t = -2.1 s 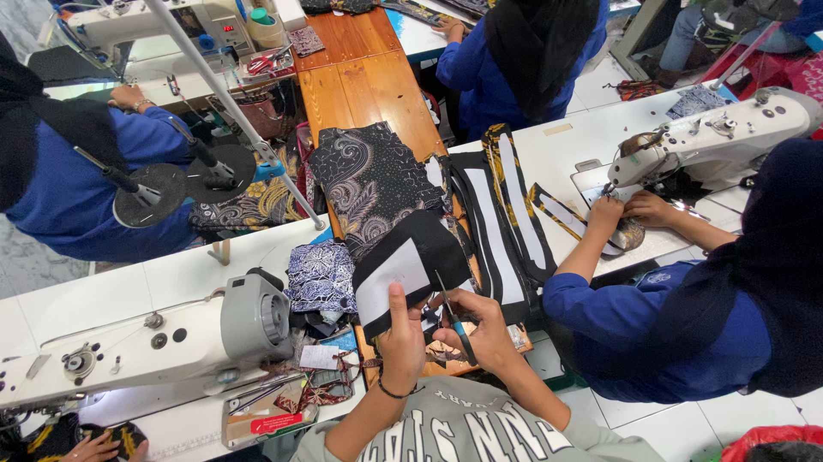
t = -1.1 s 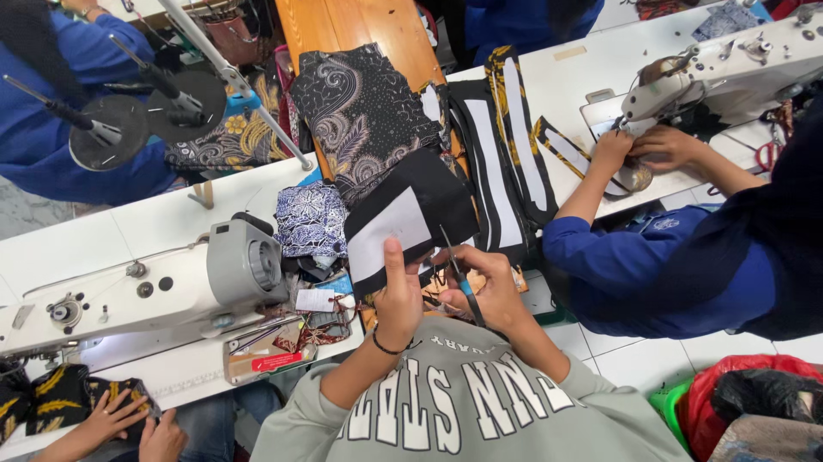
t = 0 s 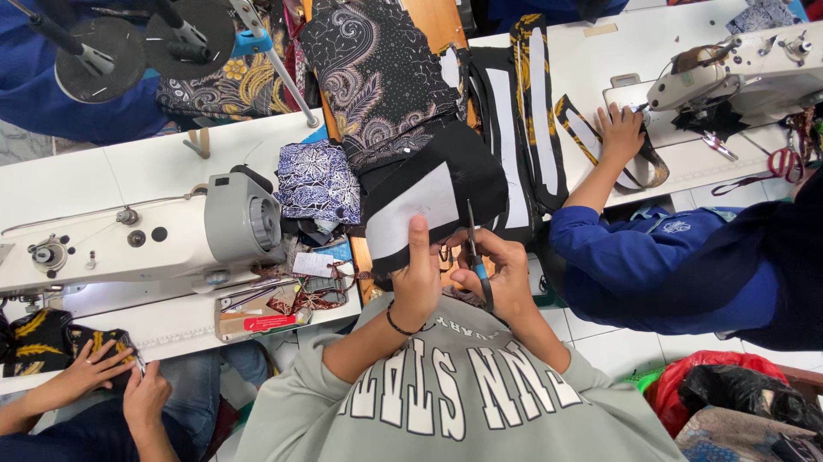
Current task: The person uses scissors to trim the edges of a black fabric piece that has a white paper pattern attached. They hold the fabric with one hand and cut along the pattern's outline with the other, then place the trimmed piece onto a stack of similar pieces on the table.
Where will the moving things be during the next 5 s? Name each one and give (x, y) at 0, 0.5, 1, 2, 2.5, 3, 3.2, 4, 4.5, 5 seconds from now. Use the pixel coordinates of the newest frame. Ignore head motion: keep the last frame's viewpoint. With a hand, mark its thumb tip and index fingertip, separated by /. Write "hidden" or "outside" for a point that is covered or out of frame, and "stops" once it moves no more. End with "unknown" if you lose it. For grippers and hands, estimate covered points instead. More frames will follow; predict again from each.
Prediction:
scissors with blue and black handles: (476, 259) (474, 257) (472, 255) (475, 252) (476, 248) (475, 250) (478, 243) (480, 239) (482, 234) (484, 231)
black fabric piece with white pattern: (419, 208) (419, 210) (417, 202) (421, 208) (424, 213) (422, 215) (425, 219) (426, 223) stops
left hand: (419, 233)/(443, 251) (418, 233)/(438, 238) (407, 227)/(436, 228) (413, 233)/(435, 234) (417, 236)/(436, 228) (408, 233)/(440, 222) (415, 239)/(430, 221) (422, 235)/(444, 244) (426, 241)/(445, 241) (427, 243)/(444, 261)
right hand: (448, 273)/(453, 244) (445, 269)/(453, 245) (444, 266)/(455, 246) (448, 266)/(459, 241) (448, 261)/(463, 242) (451, 269)/(458, 244) (452, 259)/(461, 234) (450, 252)/(471, 233) (453, 251)/(474, 229) (455, 248)/(468, 225)

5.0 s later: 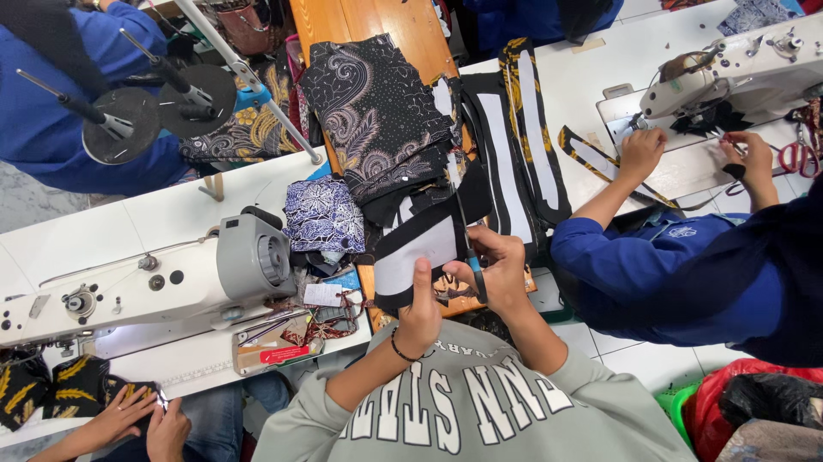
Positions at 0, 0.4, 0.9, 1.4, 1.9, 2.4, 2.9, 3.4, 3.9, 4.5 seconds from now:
scissors with blue and black handles: (471, 250) (472, 242) (504, 224) (512, 236) (496, 258) (464, 276) (465, 273) (464, 272) (464, 269) (496, 227)
black fabric piece with white pattern: (418, 250) (414, 252) (426, 251) (433, 237) (396, 233) (387, 236) (392, 241) (391, 239) (393, 242) (422, 237)
left hand: (420, 265)/(439, 281) (424, 281)/(423, 259) (428, 252)/(435, 239) (431, 251)/(441, 231) (388, 241)/(402, 212) (385, 249)/(389, 218) (389, 247)/(399, 215) (391, 253)/(402, 227) (391, 251)/(403, 234) (419, 257)/(430, 234)
right hand: (443, 269)/(456, 245) (446, 259)/(459, 238) (461, 242)/(473, 218) (469, 238)/(486, 218) (466, 269)/(470, 237) (444, 300)/(444, 272) (441, 293)/(446, 271) (441, 290)/(449, 271) (439, 288)/(450, 273) (453, 243)/(469, 220)

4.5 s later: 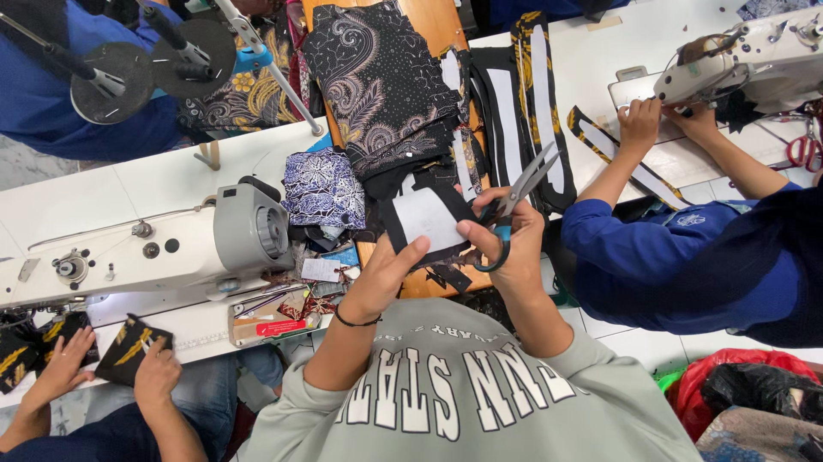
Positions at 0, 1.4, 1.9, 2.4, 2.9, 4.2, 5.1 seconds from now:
scissors with blue and black handles: (504, 212) (436, 266) (433, 266) (434, 268) (436, 269) (465, 280) (469, 277)
black fabric piece with white pattern: (427, 219) (373, 198) (372, 199) (375, 204) (378, 205) (394, 212) (390, 215)
left hand: (423, 240)/(434, 217) (367, 231)/(376, 210) (368, 230)/(389, 209) (372, 232)/(380, 210) (374, 235)/(380, 213) (371, 190)/(389, 163) (393, 229)/(402, 199)
right hand: (459, 226)/(477, 203) (415, 287)/(416, 260) (410, 286)/(413, 261) (412, 292)/(418, 268) (415, 294)/(419, 266) (439, 290)/(450, 274) (447, 291)/(457, 267)

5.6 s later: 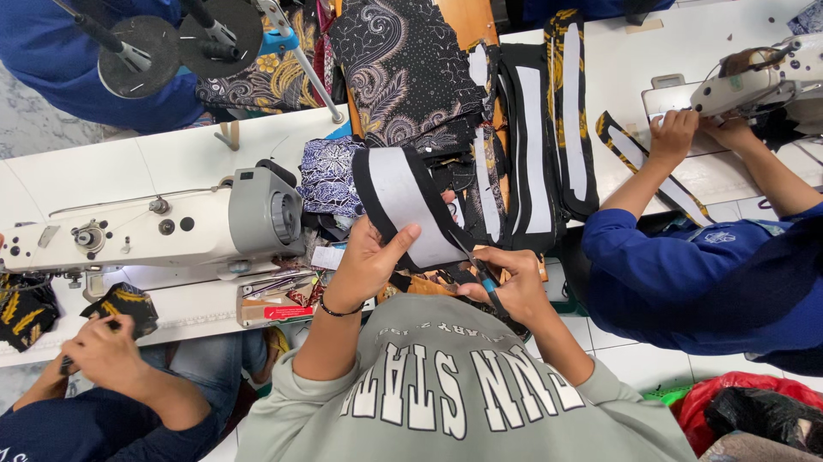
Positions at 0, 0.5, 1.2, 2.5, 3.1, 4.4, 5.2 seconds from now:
scissors with blue and black handles: (481, 273) (484, 279) (492, 282) (493, 282) (493, 284) (496, 282) (499, 281)
black fabric piece with white pattern: (405, 205) (412, 214) (423, 231) (425, 240) (419, 225) (424, 232) (427, 235)
left hand: (417, 229)/(425, 208) (417, 230)/(420, 206) (428, 245)/(427, 223) (435, 259)/(431, 242) (420, 221)/(420, 191) (425, 231)/(436, 204) (430, 235)/(440, 207)
right hand: (459, 291)/(470, 264) (463, 294)/(474, 263) (468, 293)/(478, 268) (481, 292)/(476, 272) stops

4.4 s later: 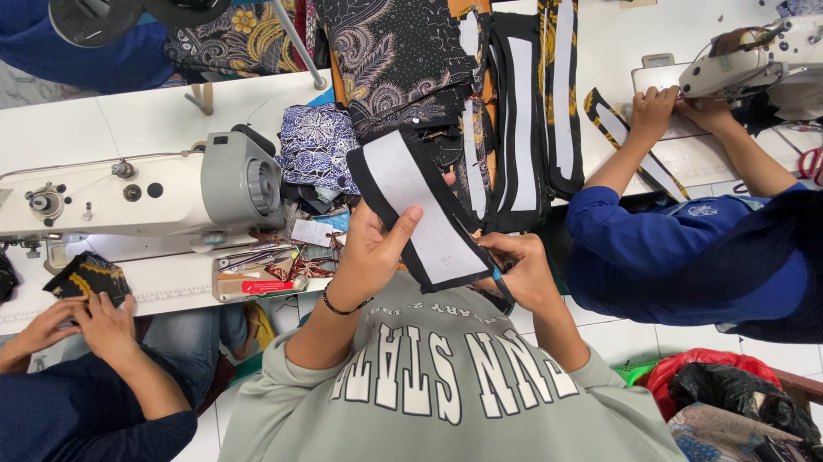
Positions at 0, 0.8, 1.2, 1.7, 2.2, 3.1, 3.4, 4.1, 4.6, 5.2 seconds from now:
scissors with blue and black handles: (487, 263) (491, 261) (492, 260) (489, 252) (492, 259) (487, 254) (488, 255) (485, 258) (484, 252) (484, 247)
black fabric piece with white pattern: (418, 209) (422, 213) (427, 216) (433, 218) (420, 204) (423, 216) (426, 215) (421, 216) (428, 217) (432, 219)
left hand: (420, 208)/(431, 180) (425, 213)/(436, 183) (428, 214)/(439, 183) (434, 221)/(441, 187) (412, 192)/(410, 154) (415, 204)/(415, 169) (416, 206)/(419, 170) (402, 191)/(403, 158) (414, 202)/(409, 171) (418, 204)/(416, 173)
right hand: (470, 277)/(471, 250) (467, 272)/(470, 248) (466, 272)/(472, 249) (461, 262)/(464, 239) (464, 266)/(468, 246) (459, 259)/(463, 244) (462, 256)/(465, 242) (460, 259)/(463, 242) (457, 258)/(462, 236) (457, 253)/(459, 232)

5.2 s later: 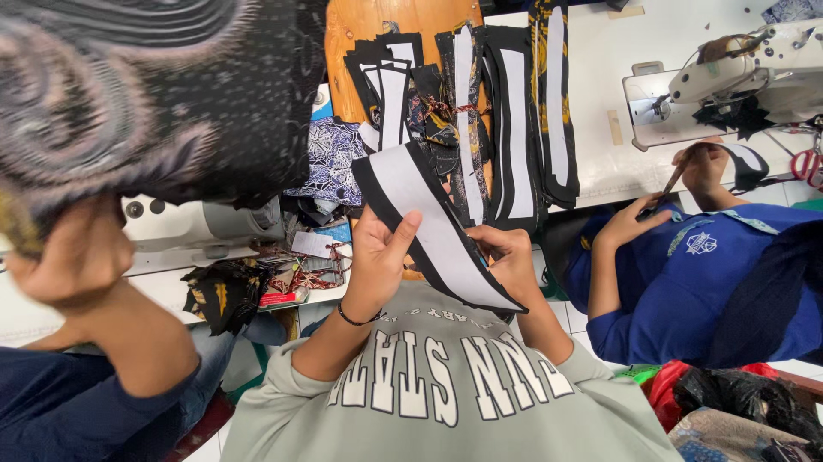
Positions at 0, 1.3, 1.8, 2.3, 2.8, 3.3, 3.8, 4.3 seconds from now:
black fabric piece with white pattern: (431, 227) (430, 223) (419, 209) (426, 213) (425, 211) (431, 211) (411, 184) (413, 213)
left hand: (417, 212)/(415, 182) (415, 215)/(401, 178) (412, 191)/(418, 160) (421, 204)/(419, 175) (421, 206)/(418, 178) (416, 177)/(441, 154) (428, 182)/(432, 147) (417, 207)/(415, 189)

